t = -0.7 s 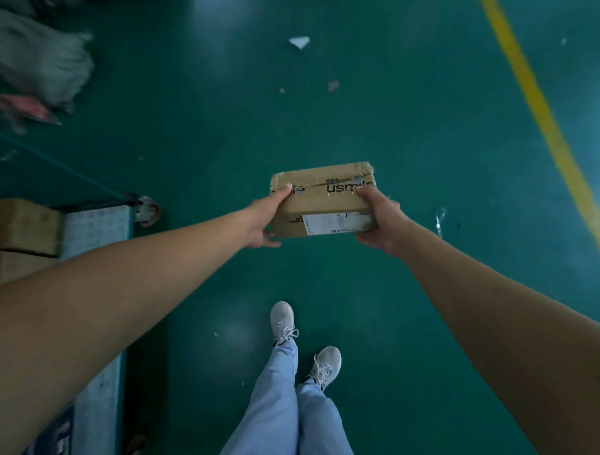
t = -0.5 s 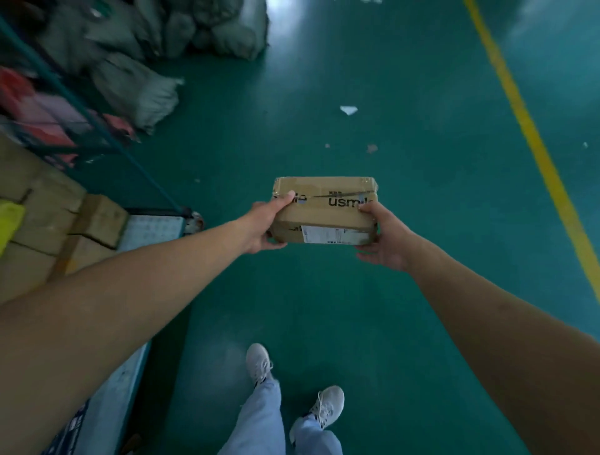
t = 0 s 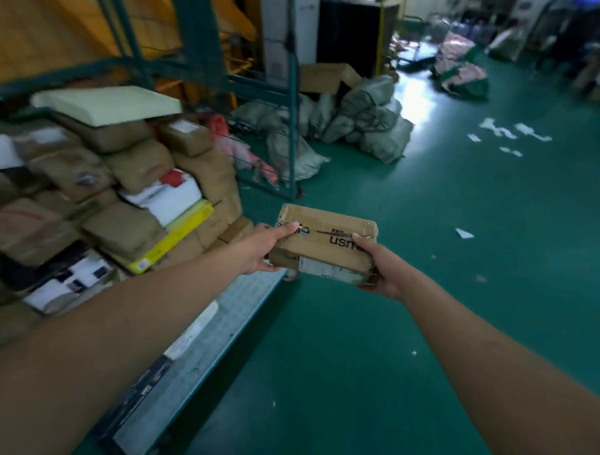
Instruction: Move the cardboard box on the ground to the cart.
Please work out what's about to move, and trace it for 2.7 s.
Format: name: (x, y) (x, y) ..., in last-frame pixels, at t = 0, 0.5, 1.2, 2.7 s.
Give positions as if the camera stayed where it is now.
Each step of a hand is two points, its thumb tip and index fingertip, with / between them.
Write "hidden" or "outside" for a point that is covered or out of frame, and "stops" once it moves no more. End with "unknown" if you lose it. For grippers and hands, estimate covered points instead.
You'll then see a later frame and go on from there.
small brown usmile cardboard box: (324, 243) (126, 204) outside outside
left hand: (300, 224)/(286, 234) (85, 193)/(95, 208) outside outside
right hand: (352, 239)/(348, 254) (147, 193)/(158, 208) (3, 172)/(27, 190) outside

